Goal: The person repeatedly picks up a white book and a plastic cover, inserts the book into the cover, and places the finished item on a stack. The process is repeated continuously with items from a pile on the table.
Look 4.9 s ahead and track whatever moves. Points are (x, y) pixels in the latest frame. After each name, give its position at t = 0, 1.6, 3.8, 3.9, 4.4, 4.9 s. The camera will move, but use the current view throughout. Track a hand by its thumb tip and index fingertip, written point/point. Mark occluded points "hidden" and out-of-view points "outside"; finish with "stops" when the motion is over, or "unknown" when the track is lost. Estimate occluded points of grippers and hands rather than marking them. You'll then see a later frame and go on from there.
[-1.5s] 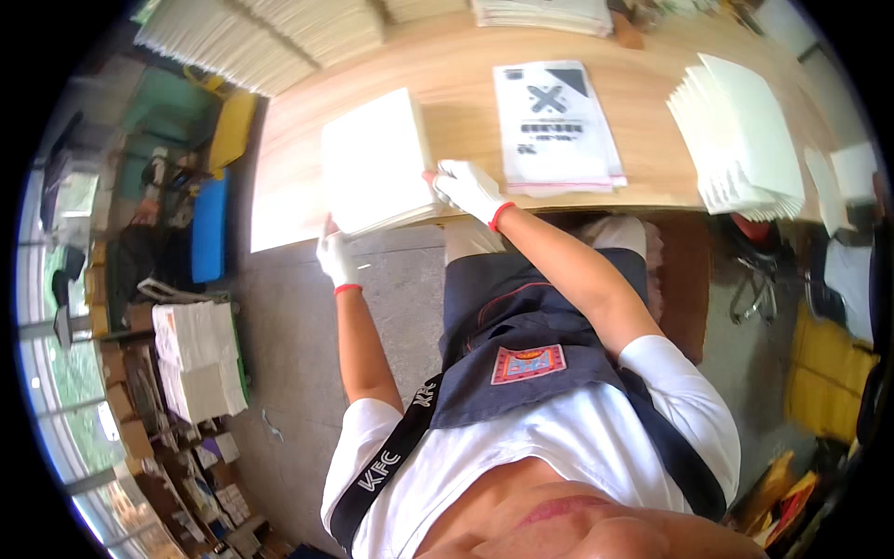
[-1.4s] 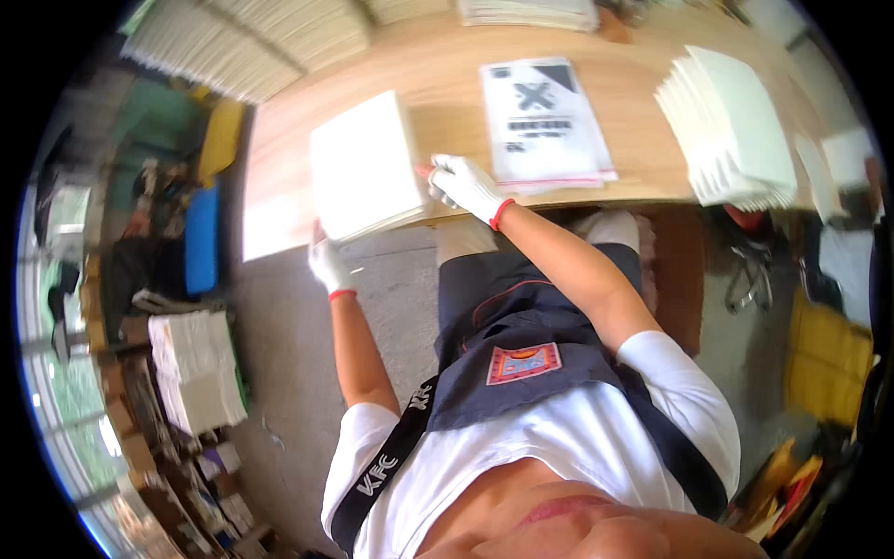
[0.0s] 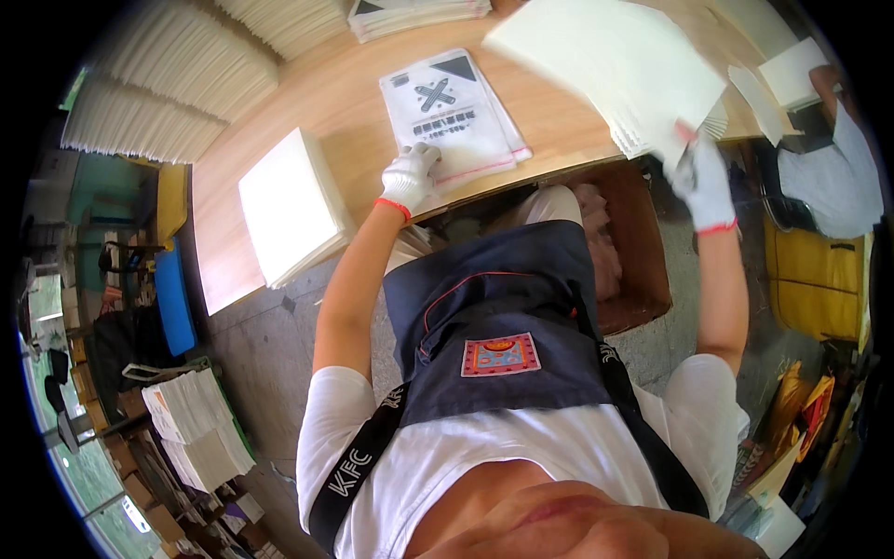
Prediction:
white book: (612, 66) (469, 169) (351, 177) (286, 191) (288, 205) (288, 205)
clear printed plastic cover: (446, 117) (461, 164) (350, 177) (286, 191) (288, 205) (288, 205)
left hand: (428, 175)/(435, 162) (485, 223)/(487, 216) (321, 243)/(317, 231) (261, 264)/(255, 248) (313, 311)/(307, 300) (388, 238)/(393, 228)
right hand: (686, 119)/(675, 112) (501, 227)/(500, 219) (433, 192)/(438, 194) (355, 199)/(362, 204) (559, 133)/(545, 134) (671, 115)/(660, 115)

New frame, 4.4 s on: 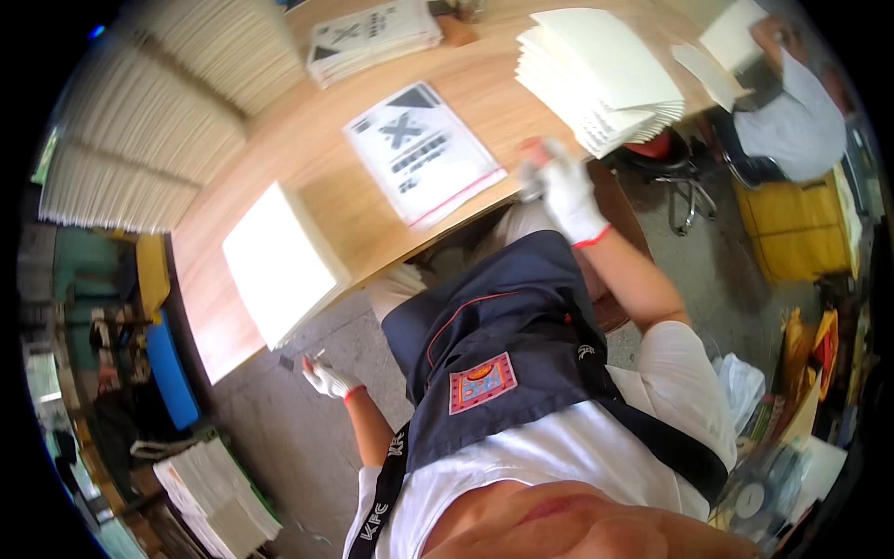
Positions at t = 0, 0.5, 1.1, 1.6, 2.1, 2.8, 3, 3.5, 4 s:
white book: (609, 56) (619, 59) (623, 83) (548, 174) (509, 210) (483, 224) (447, 192) (425, 179) (428, 186)
clear printed plastic cover: (422, 154) (422, 154) (431, 149) (409, 141) (416, 140) (425, 171) (439, 186) (428, 181) (433, 194)
left hand: (316, 364)/(308, 354) (381, 280)/(385, 269) (423, 219)/(423, 208) (406, 208)/(411, 193) (406, 200)/(419, 186) (497, 234)/(487, 216) (480, 241)/(477, 232) (428, 262)/(433, 262) (413, 281)/(410, 274)
right hand: (535, 149)/(521, 152) (632, 111)/(621, 113) (657, 122)/(639, 130) (624, 169)/(612, 161) (563, 237)/(558, 233) (532, 254)/(523, 252) (496, 228)/(485, 225) (447, 260)/(446, 252) (609, 230)/(609, 225)

